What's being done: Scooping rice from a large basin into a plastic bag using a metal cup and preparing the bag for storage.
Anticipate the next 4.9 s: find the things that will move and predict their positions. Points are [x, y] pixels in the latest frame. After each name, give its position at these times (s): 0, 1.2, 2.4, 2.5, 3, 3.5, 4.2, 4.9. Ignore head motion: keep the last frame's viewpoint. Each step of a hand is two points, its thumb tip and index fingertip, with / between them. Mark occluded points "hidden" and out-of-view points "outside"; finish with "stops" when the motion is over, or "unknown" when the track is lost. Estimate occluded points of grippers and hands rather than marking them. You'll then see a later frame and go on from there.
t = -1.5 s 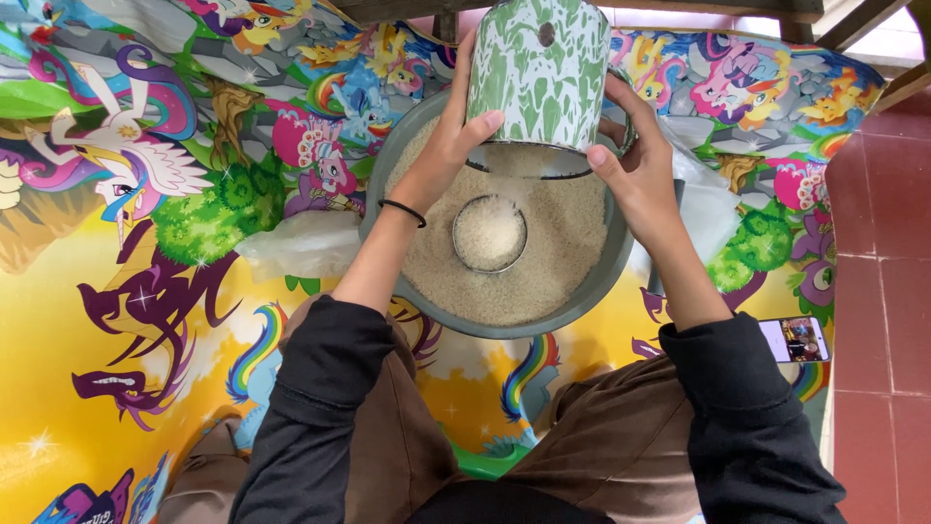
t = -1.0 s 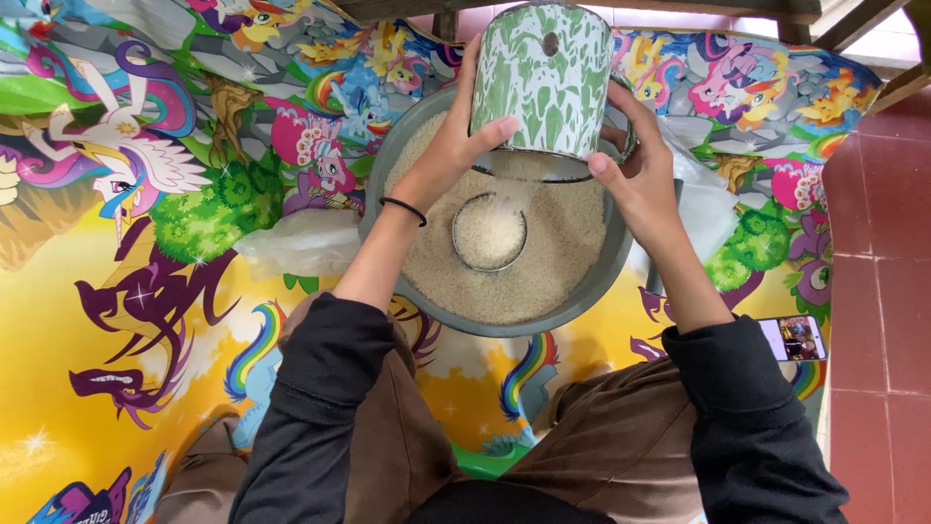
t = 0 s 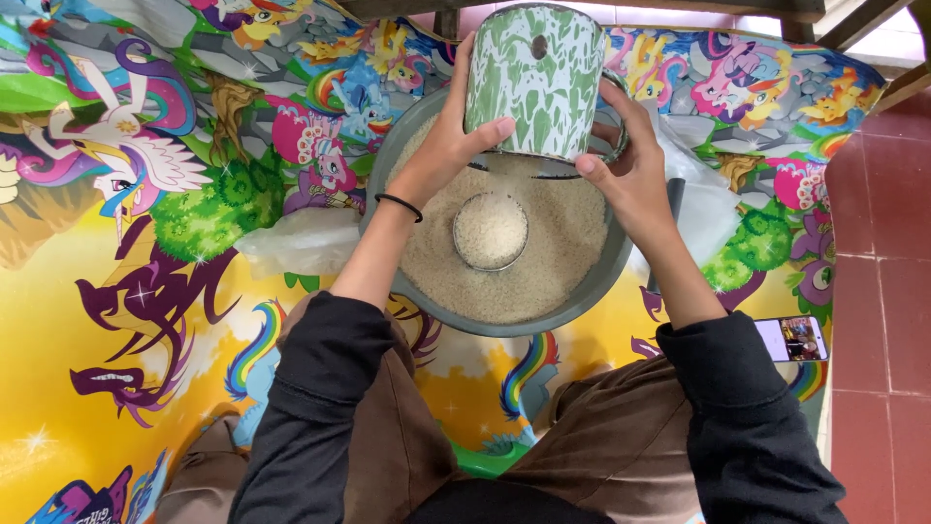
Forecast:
green and white marbled enamel mug: [532, 86] [531, 121] [525, 137] [520, 135] [518, 115] [533, 119] [527, 111] [672, 101]
left hand: [511, 130]/[472, 33] [509, 166]/[473, 56] [506, 182]/[464, 71] [501, 178]/[461, 68] [502, 148]/[460, 46] [510, 160]/[470, 39] [493, 103]/[472, 49] [483, 80]/[507, 71]
right hand: [575, 157]/[598, 87] [567, 196]/[596, 119] [550, 212]/[585, 129] [546, 209]/[583, 128] [539, 194]/[584, 106] [550, 204]/[609, 103] [556, 203]/[592, 171] [703, 131]/[728, 135]

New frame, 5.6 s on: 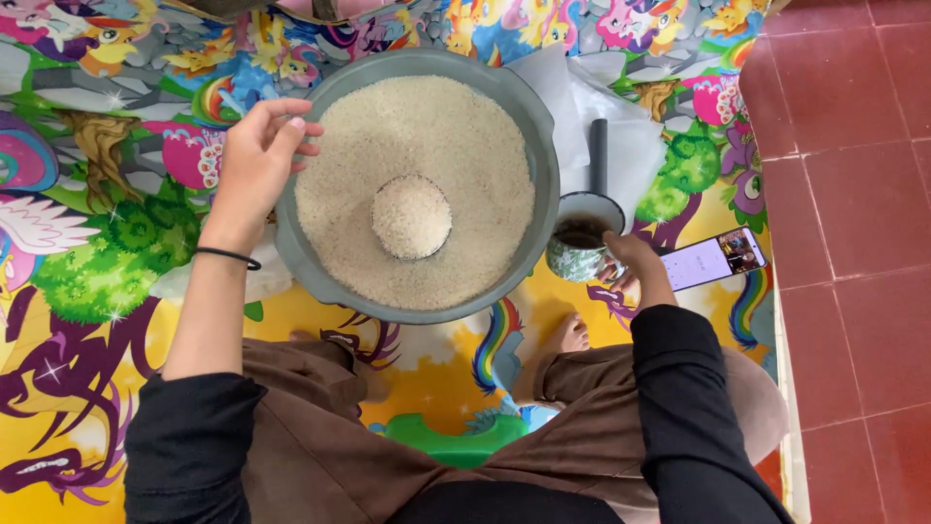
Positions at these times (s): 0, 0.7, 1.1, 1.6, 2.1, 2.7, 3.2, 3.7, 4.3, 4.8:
gray plastic pipe: [598, 167] [598, 167] [580, 138] [601, 123] [625, 52] [366, 153] [338, 167] [359, 165] [363, 177] [380, 180]
left hand: [296, 126]/[308, 108] [297, 161]/[296, 144] [294, 207]/[289, 191] [305, 198]/[305, 186] [327, 203]/[327, 183] [337, 203]/[314, 127] [325, 175]/[319, 149] [340, 191]/[336, 161] [354, 198]/[344, 171] [363, 206]/[355, 183]
right hand: [609, 239]/[611, 265] [581, 197]/[587, 225] [582, 218]/[586, 223] [601, 206]/[604, 210] [626, 143]/[634, 141] [517, 159]/[512, 134] [481, 165]/[464, 132] [472, 152]/[467, 122] [480, 165]/[466, 138] [482, 167]/[472, 140]

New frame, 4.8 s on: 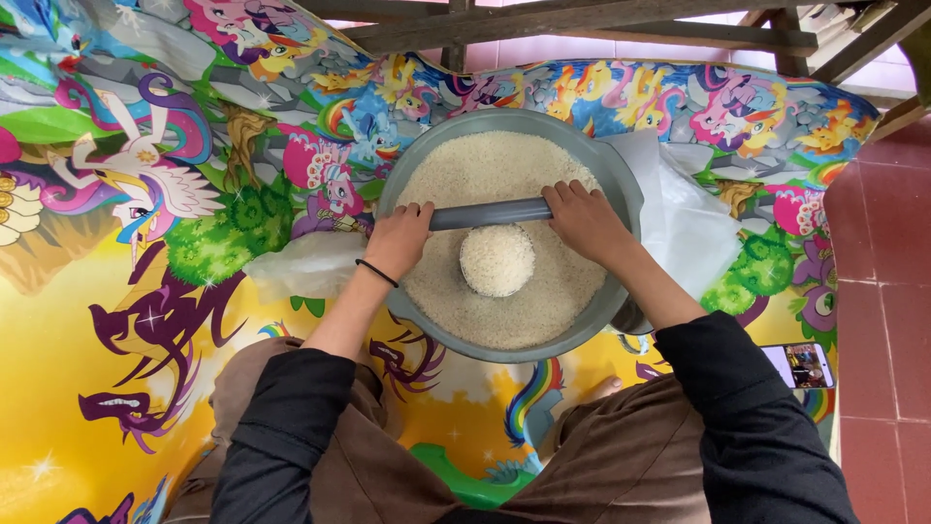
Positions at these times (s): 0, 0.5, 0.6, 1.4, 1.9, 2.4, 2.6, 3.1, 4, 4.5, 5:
gray plastic pipe: [489, 214] [491, 217] [491, 218] [489, 223] [488, 225] [489, 226] [489, 228] stops
left hand: [428, 230]/[426, 207] [432, 228]/[424, 209] [432, 229]/[423, 210] [431, 232]/[421, 215] [431, 235]/[422, 218] [430, 236]/[423, 220] [431, 237]/[422, 221] [431, 237]/[423, 223] [430, 239]/[424, 223] [431, 242]/[424, 225] [433, 251]/[425, 229]
right hand: [551, 217]/[547, 190] [549, 224]/[554, 205] [549, 223]/[554, 205] [545, 227]/[552, 209] [545, 231]/[552, 214] [547, 232]/[553, 215] [548, 233]/[552, 216] [549, 234]/[553, 218] stops

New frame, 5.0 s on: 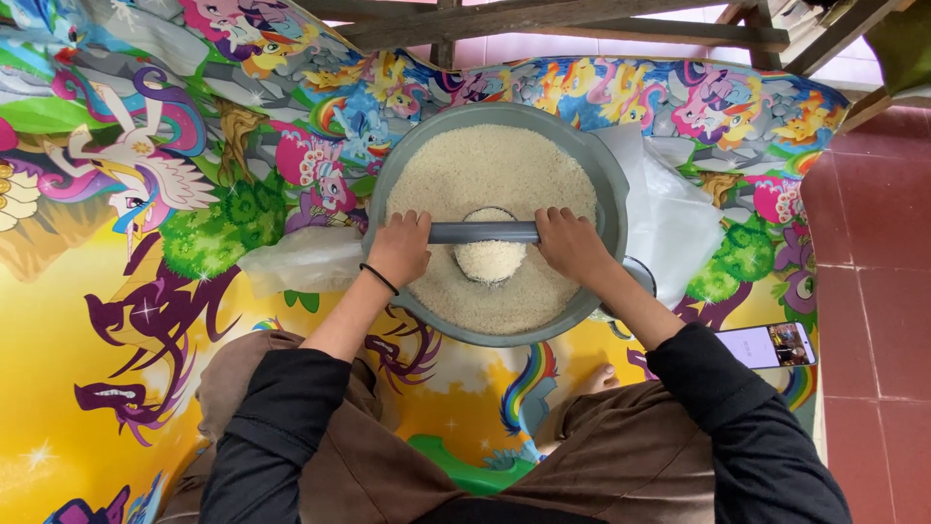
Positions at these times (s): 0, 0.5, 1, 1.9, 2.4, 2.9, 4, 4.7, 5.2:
gray plastic pipe: [483, 231] [483, 233] [477, 232] [478, 234] [479, 235] [479, 238] [478, 246] [481, 251] [482, 263]
left hand: [427, 249]/[419, 227] [415, 245]/[415, 232] [409, 248]/[414, 234] [406, 248]/[413, 232] [409, 250]/[413, 237] [407, 253]/[412, 239] [409, 258]/[414, 243] [411, 263]/[416, 250] [417, 274]/[422, 245]
right hand: [541, 236]/[545, 220] [547, 238]/[545, 218] [544, 234]/[544, 215] [543, 239]/[542, 224] [541, 238]/[542, 224] [541, 239]/[542, 223] [543, 253]/[543, 236] [543, 257]/[545, 240] [542, 275]/[545, 256]

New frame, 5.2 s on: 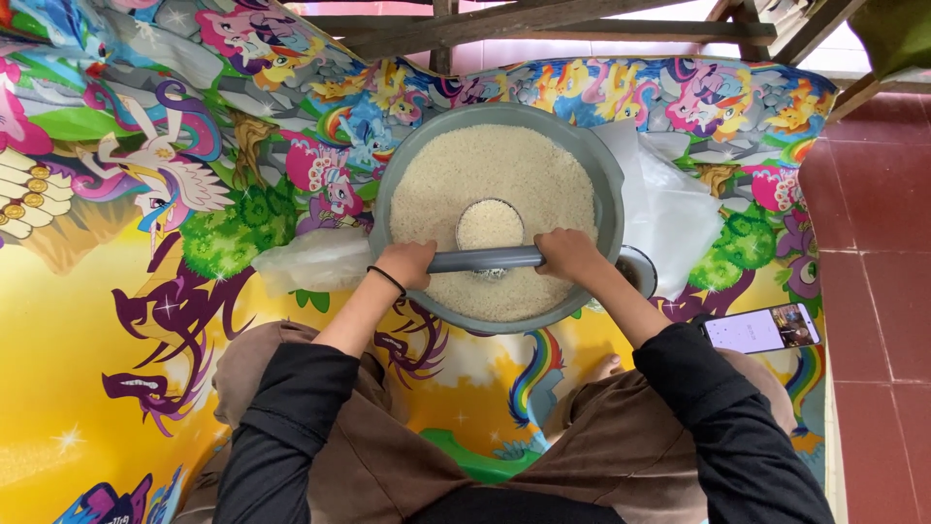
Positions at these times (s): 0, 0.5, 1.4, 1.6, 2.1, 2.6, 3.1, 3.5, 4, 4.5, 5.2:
gray plastic pipe: [486, 259] [483, 278] [659, 182] [711, 203] [696, 258] [661, 292] [639, 274] stops
translucent white plastic bag: [634, 182] [634, 182] [634, 182] [634, 182] [634, 182] [634, 182] [634, 182] [634, 182] [626, 193] [651, 72] [529, 73]
left hand: [423, 270]/[428, 243] [425, 298]/[426, 279] [421, 243]/[408, 230] [424, 251]/[411, 234] [425, 260]/[412, 245] [415, 267]/[404, 258] [417, 277]/[407, 263] [422, 270]/[411, 260] [424, 274]/[411, 265] [425, 270]/[418, 251] [547, 176]/[493, 75]
right hand: [544, 267]/[546, 249] [538, 289]/[539, 276] [706, 209]/[742, 237] [740, 224]/[787, 252] [709, 265]/[744, 284] [695, 311]/[691, 310] [661, 223]/[680, 228] [625, 201]/[641, 215] [632, 206]/[633, 209] [698, 30]/[697, 41] outside/[601, 11]

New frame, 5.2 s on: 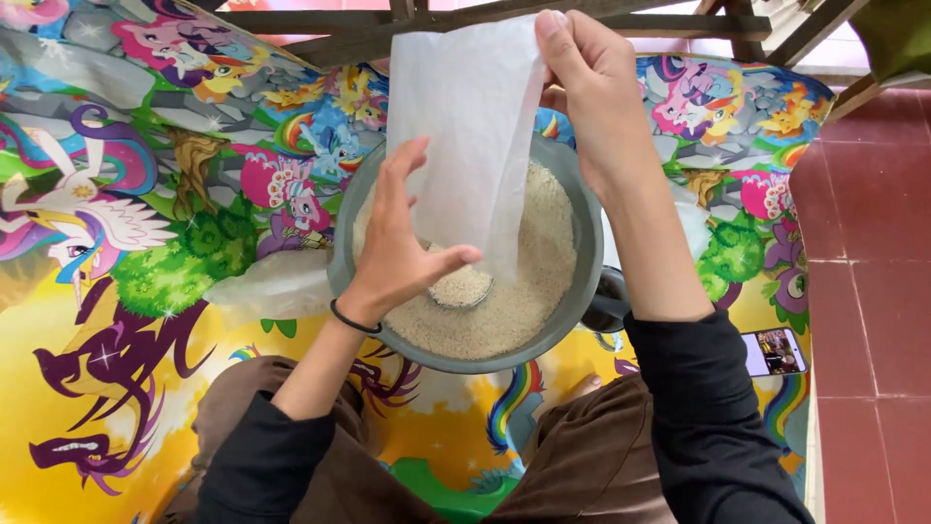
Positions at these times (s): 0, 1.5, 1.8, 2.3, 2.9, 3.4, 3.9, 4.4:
translucent white plastic bag: [463, 138] [436, 161] [443, 152] [483, 116] [437, 99] [454, 141] [466, 135] [461, 120]
left hand: [488, 253]/[426, 136] [389, 151]/[351, 120] [399, 155]/[371, 108] [433, 201]/[436, 139] [358, 145]/[375, 136] [407, 155]/[409, 158] [366, 140]/[364, 143] [356, 134]/[368, 128]
right hand: [545, 22]/[538, 72] [463, 156]/[482, 178] [476, 143]/[492, 177] [481, 138]/[473, 181] [569, 137]/[584, 102] [560, 135]/[566, 141] [568, 134]/[564, 124] [561, 111]/[547, 129]

